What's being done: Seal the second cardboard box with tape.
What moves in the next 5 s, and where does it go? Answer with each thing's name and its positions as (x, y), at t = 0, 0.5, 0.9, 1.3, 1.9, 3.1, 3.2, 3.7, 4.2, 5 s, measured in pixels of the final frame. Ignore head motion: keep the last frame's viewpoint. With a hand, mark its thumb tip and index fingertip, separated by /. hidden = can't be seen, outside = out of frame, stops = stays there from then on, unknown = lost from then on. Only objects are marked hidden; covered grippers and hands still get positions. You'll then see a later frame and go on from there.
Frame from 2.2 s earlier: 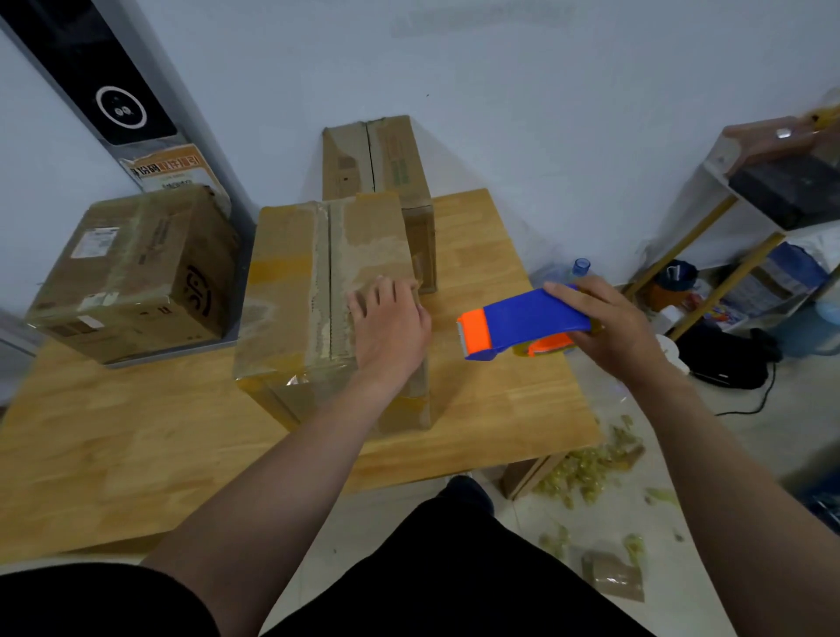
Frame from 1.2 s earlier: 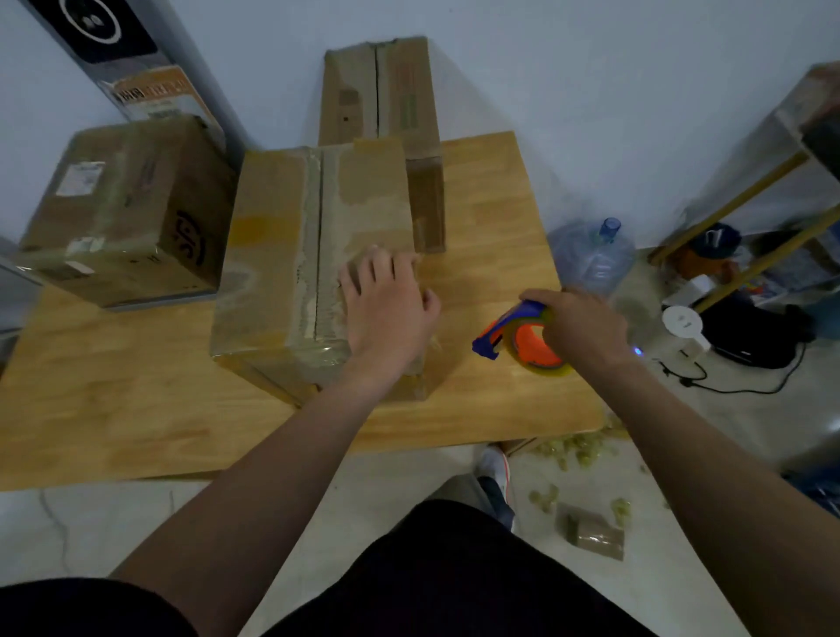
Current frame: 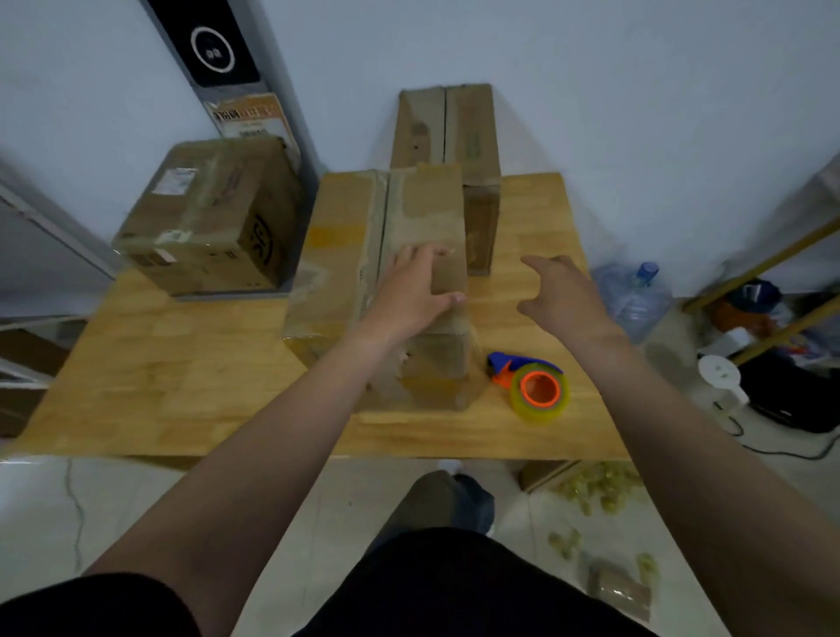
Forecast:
brown cardboard box with yellow tape patches: (383, 282) (390, 287) (391, 284) (391, 281) (391, 285) (394, 280) (394, 280) (390, 277) (389, 280) (320, 307)
left hand: (465, 293)/(444, 248) (358, 320)/(335, 294) (350, 311)/(306, 278) (307, 307)/(280, 288) (304, 303)/(267, 276) (328, 345)/(328, 272) (329, 340)/(324, 268) (284, 301)/(285, 281) (283, 298)/(275, 277) (355, 358)/(314, 282)
right hand: (521, 307)/(524, 257) (384, 305)/(391, 278) (372, 307)/(386, 274) (436, 299)/(463, 274) (451, 297)/(483, 273) (407, 331)/(423, 285) (413, 327)/(430, 285) (441, 296)/(460, 273) (442, 291)/(454, 261) (357, 300)/(364, 288)

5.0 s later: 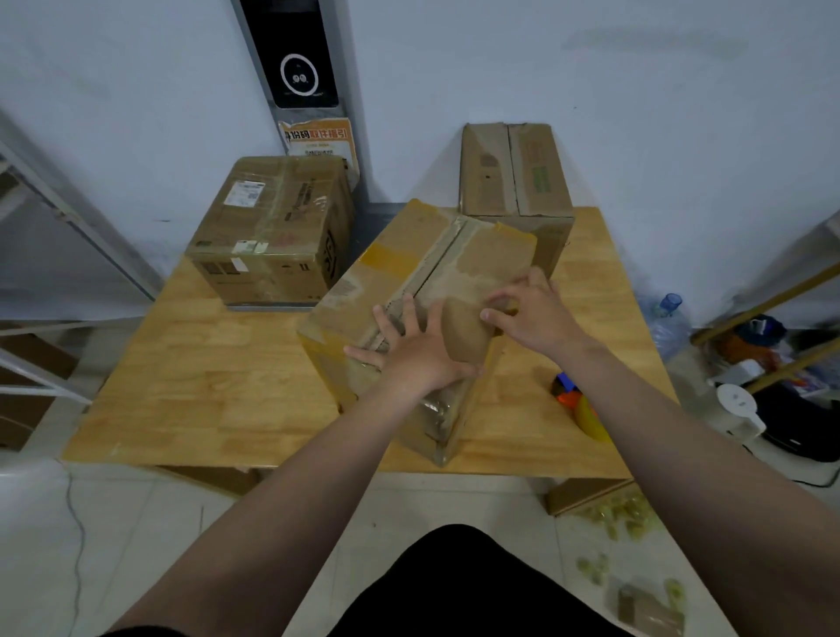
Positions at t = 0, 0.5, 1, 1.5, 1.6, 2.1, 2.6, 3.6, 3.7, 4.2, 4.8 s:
brown cardboard box with yellow tape patches: (417, 322) (386, 326) (396, 354) (398, 355) (398, 354) (476, 337) (489, 327) (486, 301) (491, 299) (492, 306) (492, 306)
blue and orange tape dispenser: (581, 407) (581, 407) (581, 407) (581, 407) (581, 407) (581, 407) (581, 407) (581, 407) (581, 407) (599, 404) (606, 378)
left hand: (486, 371)/(437, 297) (379, 392)/(377, 311) (480, 383)/(441, 309) (455, 399)/(428, 336) (458, 394)/(428, 339) (503, 352)/(490, 327) (487, 388)/(495, 335) (563, 352)/(556, 317) (570, 353)/(563, 315) (593, 304)/(568, 249) (579, 297)/(572, 237)
right hand: (481, 316)/(482, 306) (446, 296)/(467, 262) (486, 374)/(498, 348) (449, 318)/(458, 268) (449, 316)/(456, 262) (532, 348)/(578, 312) (542, 345)/(582, 318) (606, 309)/(582, 302) (616, 315)/(594, 309) (628, 394)/(627, 381) (633, 387)/(632, 369)

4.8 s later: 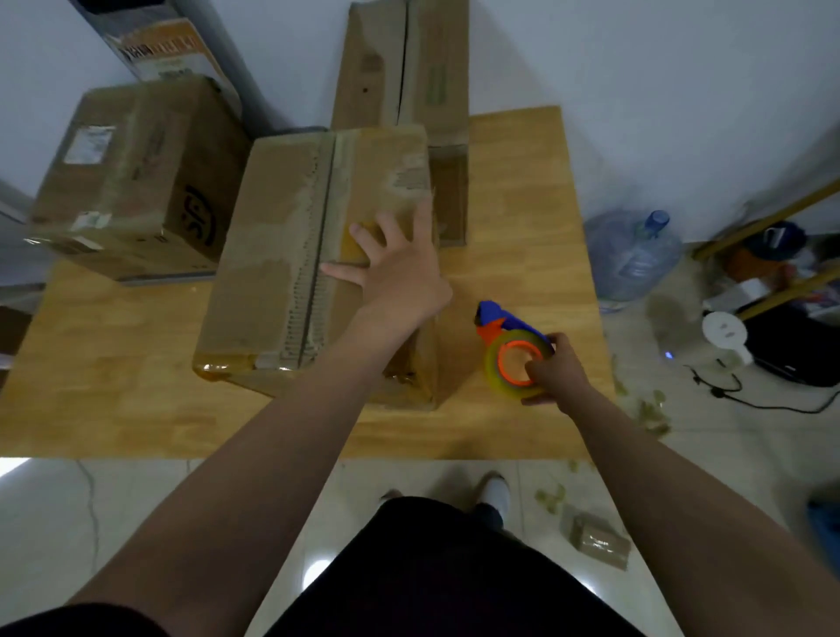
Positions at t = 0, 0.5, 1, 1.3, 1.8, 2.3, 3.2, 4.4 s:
blue and orange tape dispenser: (513, 352) (476, 208) (391, 209) (355, 240) (323, 308) (316, 332) (338, 360) (323, 367)
left hand: (434, 277)/(420, 194) (325, 192)/(317, 179) (218, 190)/(244, 191) (192, 246)/(211, 237) (198, 343)/(193, 297) (200, 359)/(162, 315) (161, 364)/(116, 355) (185, 348)/(177, 327)
right hand: (534, 369)/(541, 343) (497, 255)/(492, 169) (418, 243)/(383, 144) (380, 274)/(343, 175) (338, 340)/(298, 230) (332, 369)/(279, 299) (357, 388)/(302, 342) (314, 390)/(288, 347)

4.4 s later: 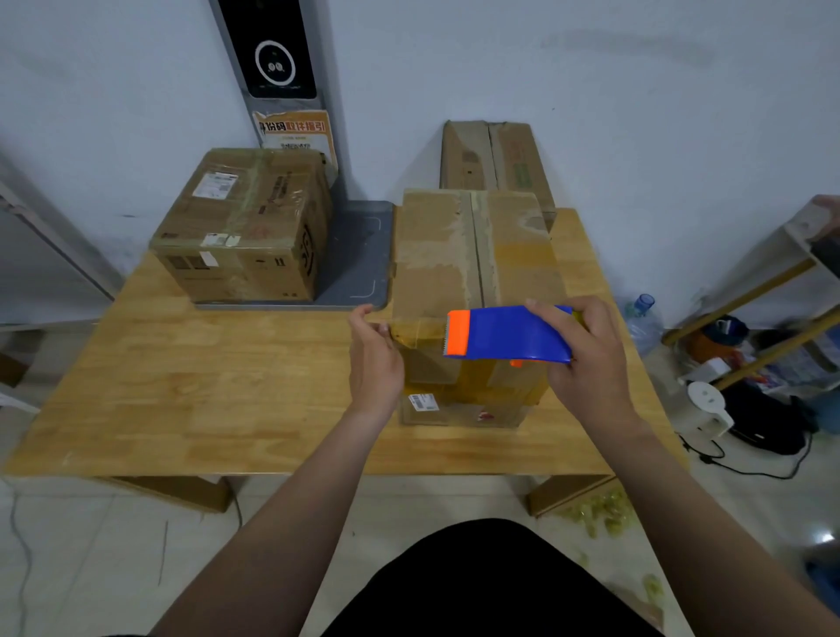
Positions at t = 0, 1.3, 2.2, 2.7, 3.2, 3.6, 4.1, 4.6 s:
blue and orange tape dispenser: (512, 335) (509, 333) (528, 340) (570, 335) (570, 338) (576, 334) (616, 333) (615, 333)
left hand: (379, 322)/(370, 306) (407, 332)/(363, 310) (433, 295)/(384, 282) (424, 301)/(375, 289) (476, 293)/(468, 271) (459, 305)/(458, 272) (458, 305)/(458, 271) (460, 298)/(445, 281)
right hand: (542, 334)/(535, 295) (533, 333)/(531, 295) (564, 363)/(543, 311) (611, 347)/(586, 306) (612, 353)/(587, 311) (617, 352)/(596, 305) (655, 344)/(637, 303) (645, 343)/(637, 298)

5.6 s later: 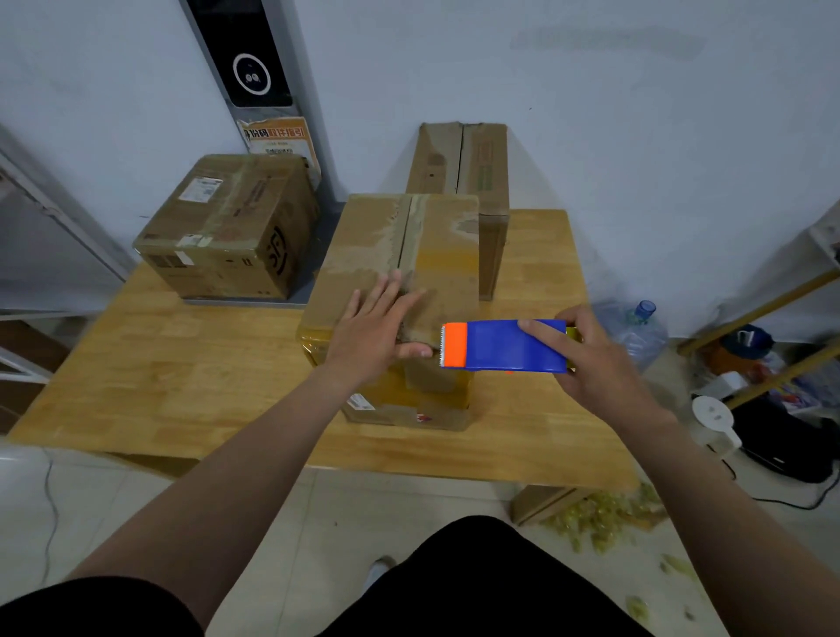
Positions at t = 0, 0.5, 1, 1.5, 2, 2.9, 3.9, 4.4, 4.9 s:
blue and orange tape dispenser: (507, 345) (553, 351) (545, 350) (546, 347) (558, 353) (553, 356) (533, 422) (520, 414) (520, 414)
left hand: (433, 346)/(417, 289) (431, 346)/(420, 289) (453, 343)/(424, 286) (482, 346)/(435, 285) (479, 349)/(446, 287) (479, 350)/(445, 289) (483, 348)/(444, 289) (402, 317)/(412, 299) (347, 353)/(369, 313)
right hand: (548, 362)/(522, 315) (594, 366)/(573, 320) (580, 360)/(563, 314) (578, 360)/(563, 311) (595, 368)/(575, 317) (569, 359)/(552, 315) (562, 427)/(556, 407) (513, 332)/(496, 303) (386, 350)/(376, 328)

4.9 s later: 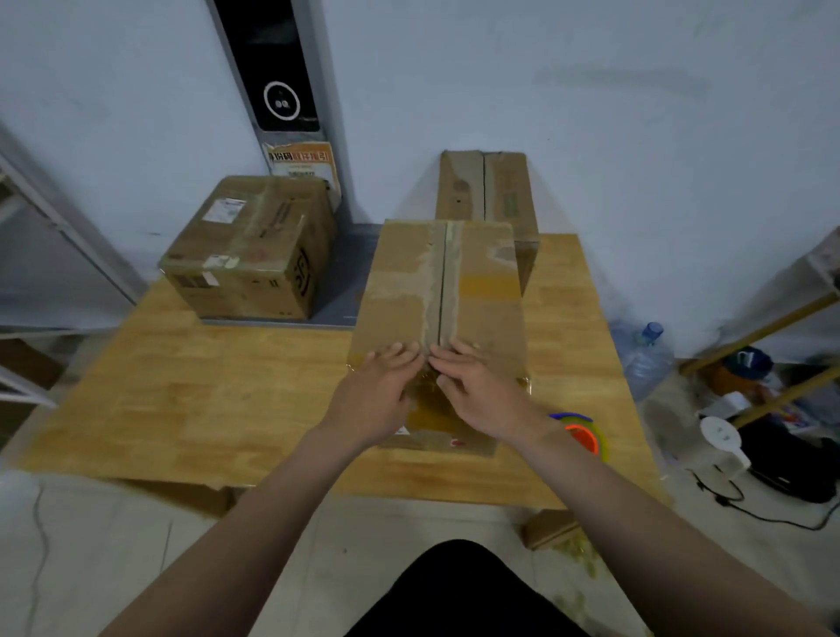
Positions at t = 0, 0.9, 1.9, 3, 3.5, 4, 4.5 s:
left hand: (403, 380)/(423, 340) (392, 358)/(365, 315) (372, 339)/(350, 316) (398, 384)/(407, 316) (383, 384)/(386, 314) (407, 329)/(407, 309) (391, 326)/(390, 306)
right hand: (442, 377)/(428, 355) (466, 353)/(497, 323) (515, 342)/(539, 329) (425, 378)/(436, 317) (428, 376)/(439, 315) (420, 341)/(443, 310) (516, 343)/(518, 320)

